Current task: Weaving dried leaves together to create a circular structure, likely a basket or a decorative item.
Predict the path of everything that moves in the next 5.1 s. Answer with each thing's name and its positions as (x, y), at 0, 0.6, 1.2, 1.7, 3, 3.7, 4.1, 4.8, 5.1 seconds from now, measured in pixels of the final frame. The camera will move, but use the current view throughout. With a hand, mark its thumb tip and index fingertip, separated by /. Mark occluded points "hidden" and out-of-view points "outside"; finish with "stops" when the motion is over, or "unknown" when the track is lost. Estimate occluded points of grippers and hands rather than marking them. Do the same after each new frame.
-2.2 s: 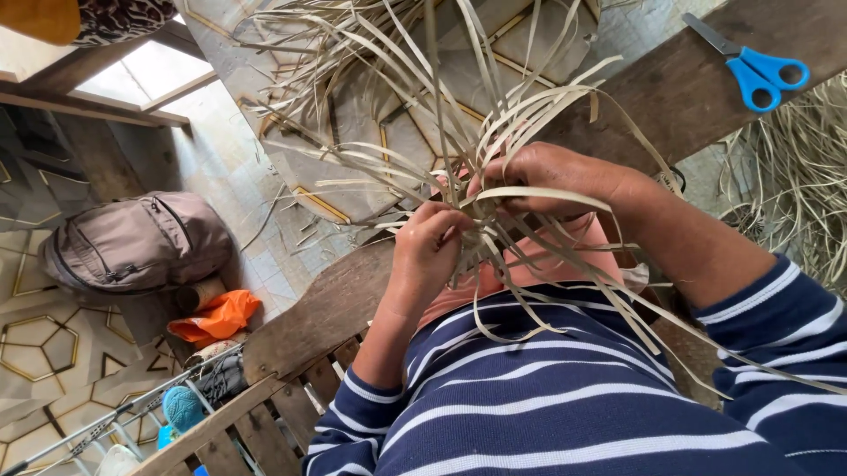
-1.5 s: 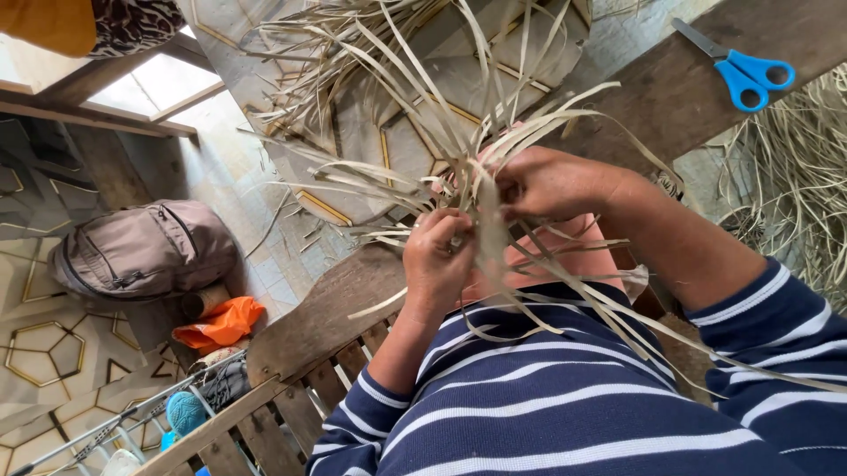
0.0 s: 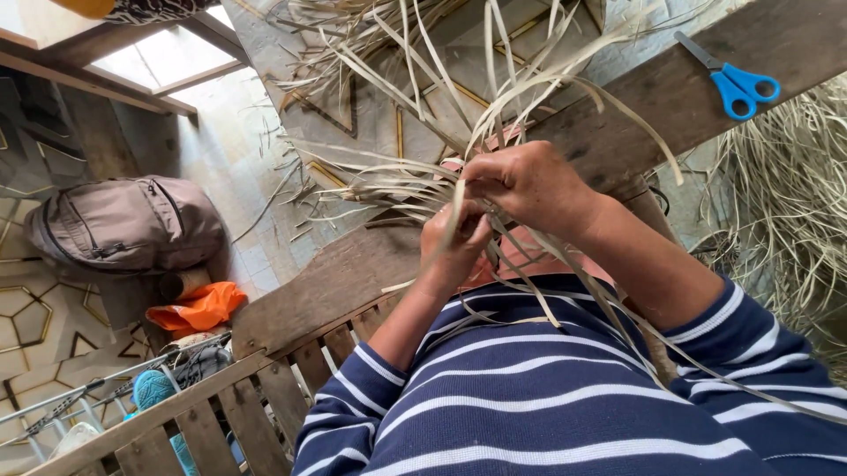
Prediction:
partly woven dried-leaf basket with long loose strips: (479, 192) (481, 183) (491, 195) (490, 191) (495, 185) (504, 189) (518, 193) (491, 183) (474, 190)
left hand: (488, 220)/(482, 217) (481, 202)/(482, 196) (488, 213)/(490, 209) (490, 211)/(494, 207) (502, 207)/(501, 198) (512, 212)/(508, 210) (522, 227)/(520, 221) (518, 216)/(503, 212) (489, 214)/(476, 210)
right hand: (466, 189)/(469, 194) (489, 228)/(494, 231) (541, 212)/(530, 210) (511, 225)/(502, 218) (508, 218)/(508, 212) (516, 241)/(508, 238) (548, 253)/(528, 238) (511, 194)/(510, 193) (473, 194)/(479, 195)

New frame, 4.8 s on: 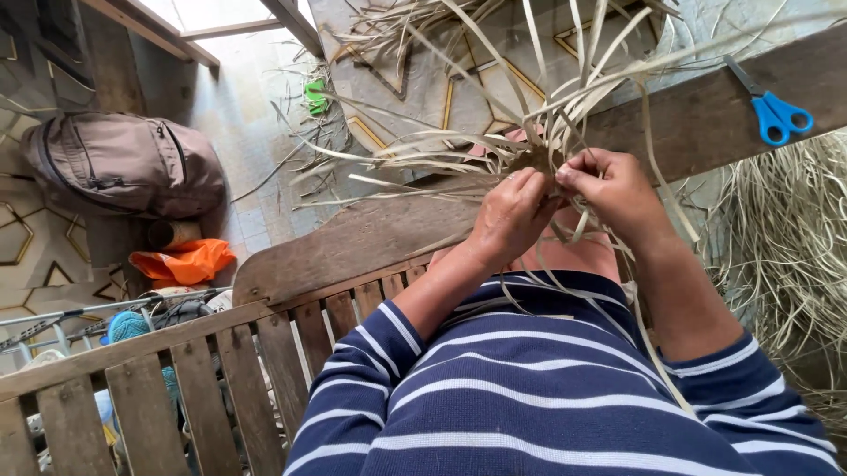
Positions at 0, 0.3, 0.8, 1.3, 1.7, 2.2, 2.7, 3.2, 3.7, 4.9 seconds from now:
partly woven dried-leaf basket with long loose strips: (540, 164) (530, 163) (514, 162) (511, 156) (514, 160) (520, 161) (535, 166) (538, 170) (530, 168) (529, 173)
left hand: (560, 200)/(547, 193) (531, 194)/(520, 188) (528, 186)/(523, 185) (521, 183)/(519, 180) (527, 183)/(526, 176) (537, 194)/(533, 185) (546, 193)/(543, 186) (545, 192)/(541, 192) (542, 192)/(544, 188) (547, 204)/(535, 196)
right hand: (558, 177)/(557, 176) (539, 159)/(543, 162) (523, 179)/(523, 166) (519, 182)/(526, 169) (523, 178)/(529, 172) (523, 163)/(527, 169) (541, 235)/(544, 222) (556, 203)/(562, 190) (568, 215)/(576, 204) (523, 174)/(525, 175)

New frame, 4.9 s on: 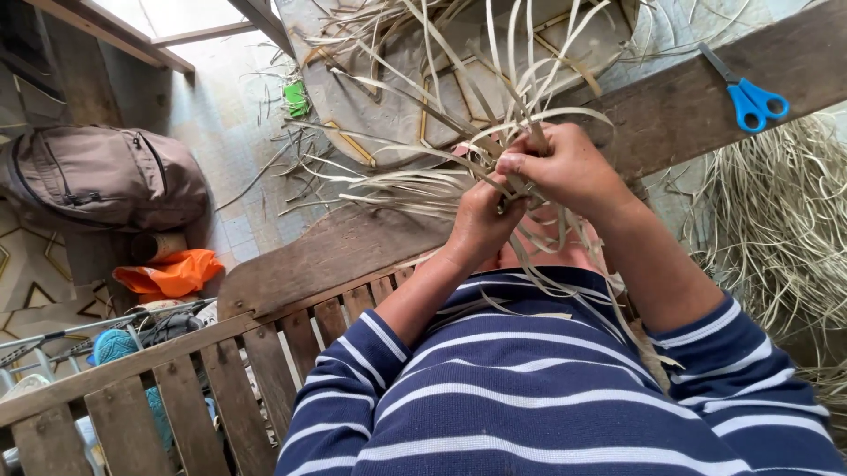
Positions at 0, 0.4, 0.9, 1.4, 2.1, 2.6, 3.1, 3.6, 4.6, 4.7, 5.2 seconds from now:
partly woven dried-leaf basket with long loose strips: (507, 172) (507, 171) (513, 170) (502, 173) (518, 179) (515, 179) (517, 178) (509, 176) (498, 176) (499, 176) (526, 185)
left hand: (528, 201)/(516, 195) (530, 198)/(520, 200) (530, 198)/(523, 201) (529, 203)/(516, 214) (535, 205)/(529, 206) (522, 197)/(528, 195) (527, 199)/(525, 204) (535, 210)/(521, 206) (538, 200)/(534, 201) (537, 199)/(532, 199) (543, 207)/(540, 201)
right hand: (499, 175)/(502, 176) (529, 191)/(536, 177) (515, 182)/(524, 173) (511, 168)/(511, 176) (535, 219)/(549, 220) (567, 225)/(564, 210) (545, 228)/(558, 225) (517, 174)/(519, 179) (513, 185)/(531, 177) (507, 184)/(520, 177) (542, 221)/(552, 226)

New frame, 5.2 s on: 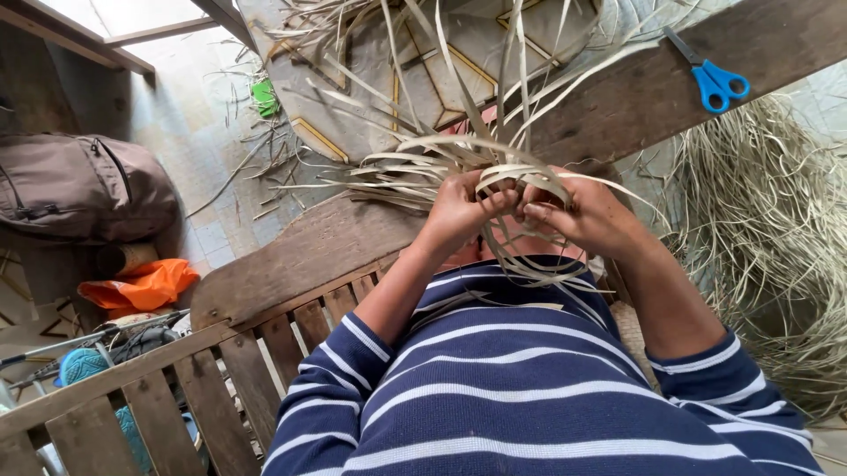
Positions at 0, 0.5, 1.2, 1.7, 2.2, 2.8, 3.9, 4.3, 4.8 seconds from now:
partly woven dried-leaf basket with long loose strips: (500, 172) (509, 181) (491, 167) (500, 174) (496, 173) (492, 172) (474, 175) stops
right hand: (518, 208)/(528, 213) (533, 228)/(556, 222) (498, 185)/(504, 182) (549, 198)/(557, 186) (515, 212)/(519, 195) (509, 178)/(516, 176) (475, 187)/(478, 177) (514, 187)/(506, 179) (532, 173)/(506, 173)

